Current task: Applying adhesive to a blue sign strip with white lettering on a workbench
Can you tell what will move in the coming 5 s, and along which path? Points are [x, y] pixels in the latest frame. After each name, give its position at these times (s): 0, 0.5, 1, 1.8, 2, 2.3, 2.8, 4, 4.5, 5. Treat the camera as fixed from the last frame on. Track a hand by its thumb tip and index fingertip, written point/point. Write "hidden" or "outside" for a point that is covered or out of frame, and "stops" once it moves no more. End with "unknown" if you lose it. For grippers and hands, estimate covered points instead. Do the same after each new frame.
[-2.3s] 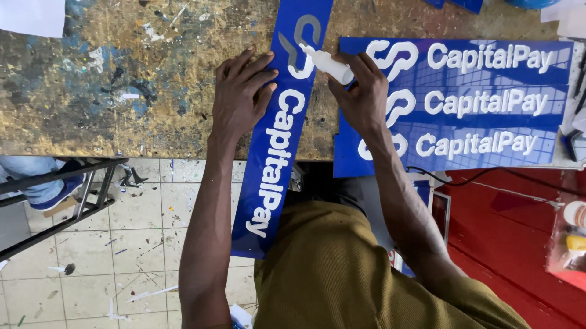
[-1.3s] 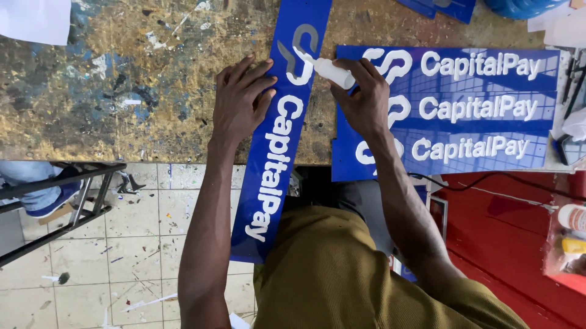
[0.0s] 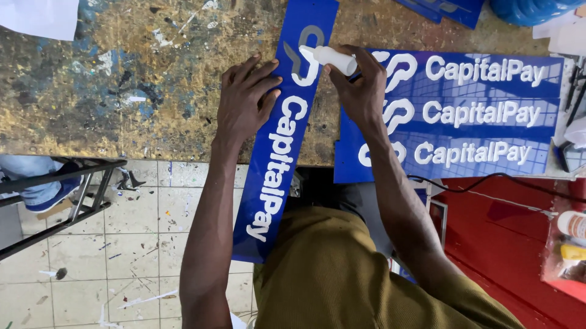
small white squeeze bottle: [333, 59] [334, 51] [335, 52] [344, 43] [337, 48] [336, 44] [346, 49] [346, 50] [349, 48] [351, 58]
right hand: [327, 67]/[336, 50] [325, 59]/[335, 42] [328, 59]/[338, 44] [337, 49]/[348, 35] [331, 53]/[340, 40] [328, 49]/[340, 35] [338, 53]/[347, 43] [340, 56]/[349, 44] [344, 53]/[352, 40] [346, 61]/[355, 50]

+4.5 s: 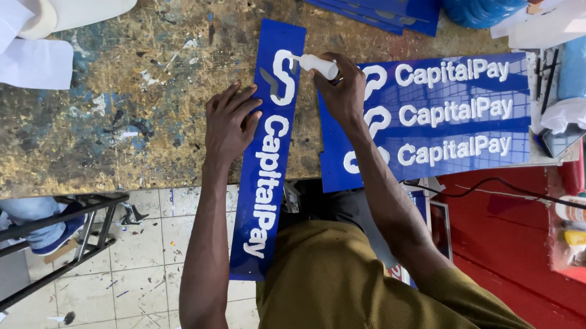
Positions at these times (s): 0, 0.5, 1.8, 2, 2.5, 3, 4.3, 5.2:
small white squeeze bottle: [318, 66] [322, 74] [321, 77] [323, 78] [322, 76] [322, 80] [311, 94] [310, 95]
right hand: [313, 71]/[320, 59] [316, 77]/[324, 67] [315, 82]/[322, 72] [316, 83]/[324, 74] [315, 81]/[323, 70] [314, 84]/[325, 75] [309, 96]/[313, 90] [307, 98]/[312, 92]

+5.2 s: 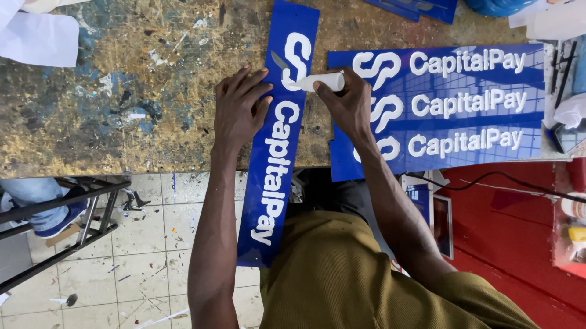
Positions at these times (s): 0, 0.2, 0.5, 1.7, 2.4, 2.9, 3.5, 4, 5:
small white squeeze bottle: [322, 82] [322, 81] [314, 74] [326, 82] [315, 69] [315, 69] [308, 68] [301, 58] [311, 65]
right hand: [320, 86]/[325, 80] [319, 85]/[324, 78] [306, 77]/[318, 78] [324, 82]/[329, 78] [307, 72]/[318, 64] [307, 72]/[318, 64] [299, 71]/[309, 62] [295, 61]/[304, 51] [303, 69]/[312, 60]

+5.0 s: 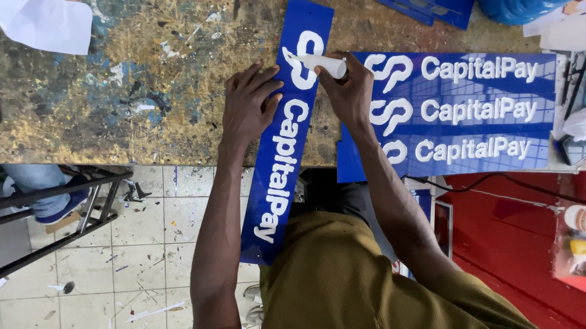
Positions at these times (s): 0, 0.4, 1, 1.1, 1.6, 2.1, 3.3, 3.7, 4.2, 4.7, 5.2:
blue sign strip with white CapitalPay lettering: [286, 129] [286, 129] [287, 128] [287, 130] [288, 131] [287, 129] [287, 134] [290, 138] [284, 133] [295, 131] [301, 112]
small white squeeze bottle: [324, 65] [322, 65] [339, 70] [342, 75] [357, 69] [356, 32] [355, 38] stops
left hand: [281, 94]/[282, 83] [281, 94]/[282, 83] [282, 93]/[283, 84] [282, 93]/[283, 84] [282, 93]/[283, 83] [282, 95]/[281, 82] [281, 95]/[282, 81] [277, 109]/[276, 94] [250, 148]/[252, 137] [273, 150]/[268, 129] [275, 139]/[267, 121]
right hand: [315, 69]/[325, 59] [312, 68]/[322, 59] [341, 85]/[344, 74] [340, 91]/[346, 76] [343, 78]/[352, 64] [341, 45]/[366, 24] [301, 178]/[297, 175] [302, 181]/[296, 173] [302, 172]/[297, 167] [318, 166]/[312, 157] [365, 166]/[355, 158]

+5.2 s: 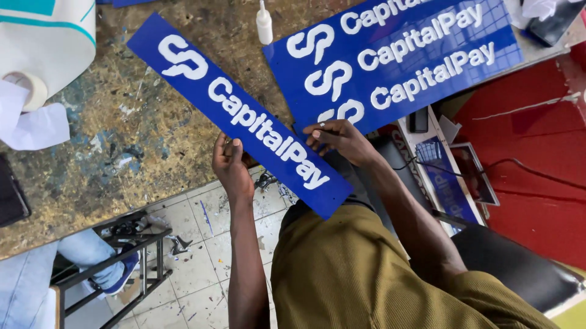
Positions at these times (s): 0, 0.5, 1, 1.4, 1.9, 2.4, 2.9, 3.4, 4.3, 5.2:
blue sign strip with white CapitalPay lettering: [240, 111] [245, 103] [249, 108] [250, 101] [260, 104] [265, 107] [268, 106] [269, 105] [268, 106] [258, 111]
left hand: [233, 145]/[223, 133] [243, 132]/[231, 123] [243, 132]/[231, 122] [243, 129]/[232, 118] [246, 128]/[238, 114] [247, 129]/[240, 117] [252, 126]/[243, 116] [256, 128]/[245, 119] [254, 128]/[245, 119] outside
right hand: [313, 133]/[305, 130] [368, 128]/[356, 130] [354, 141]/[346, 141] [343, 148]/[335, 148] [315, 140]/[309, 139] [299, 119]/[292, 116] [300, 105]/[292, 103] [297, 102]/[290, 101] [306, 95]/[297, 95] [330, 8]/outside

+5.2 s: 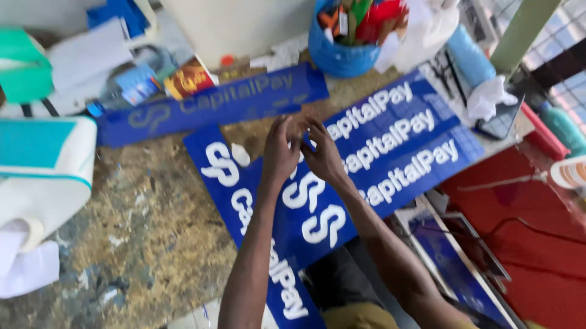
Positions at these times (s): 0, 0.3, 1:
right hand: [301, 143]/[299, 125] [304, 105]/[311, 87] [296, 101]/[303, 84]

